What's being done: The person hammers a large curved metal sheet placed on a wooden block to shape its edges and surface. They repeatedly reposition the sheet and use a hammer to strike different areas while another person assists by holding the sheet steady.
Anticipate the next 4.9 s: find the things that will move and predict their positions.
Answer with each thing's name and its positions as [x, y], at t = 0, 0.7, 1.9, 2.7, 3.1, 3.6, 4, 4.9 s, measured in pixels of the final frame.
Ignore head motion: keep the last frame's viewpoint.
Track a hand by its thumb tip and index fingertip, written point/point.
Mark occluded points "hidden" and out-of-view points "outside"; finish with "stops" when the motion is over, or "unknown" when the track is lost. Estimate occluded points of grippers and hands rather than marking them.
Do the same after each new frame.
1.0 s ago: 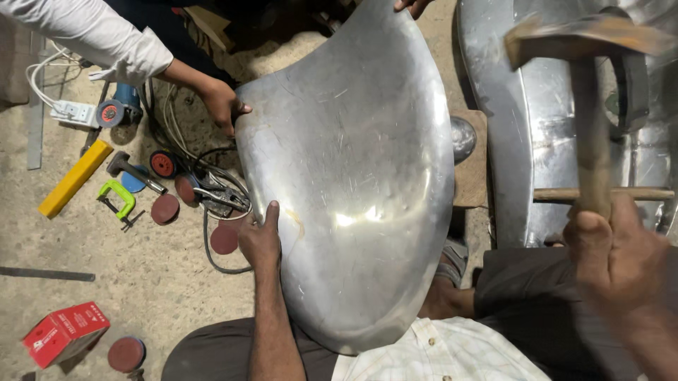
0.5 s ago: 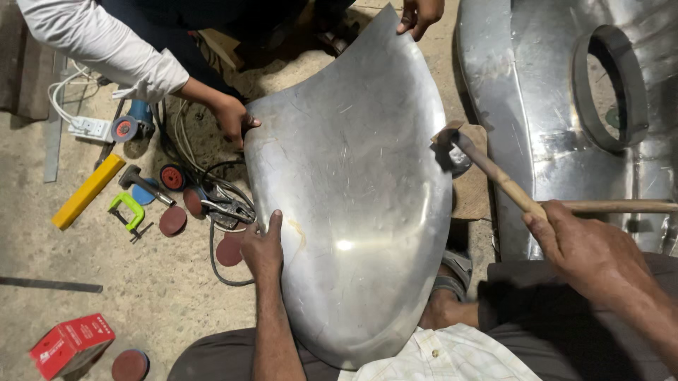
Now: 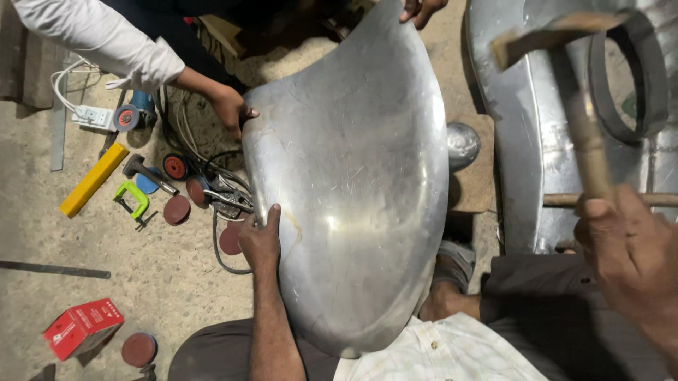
large curved metal sheet: [346, 178] [355, 173] [359, 169] [358, 166] [353, 166] [354, 171] [348, 174] [345, 165]
wooden-handled hammer: [578, 111] [544, 140] [627, 137] [499, 160] [496, 171] [551, 115] [573, 116] [529, 171]
left hand: [277, 207]/[269, 215] [280, 198]/[279, 212] [282, 199]/[285, 206] [274, 191]/[284, 209] [282, 190]/[282, 208] [282, 200]/[284, 214] [277, 199]/[276, 211] [275, 187]/[274, 210]
right hand: [577, 210]/[576, 228] [567, 215]/[572, 229] [567, 212]/[578, 215] [549, 215]/[574, 219] [545, 215]/[570, 222] [580, 198]/[590, 216] [573, 206]/[587, 218] [550, 222]/[564, 225]

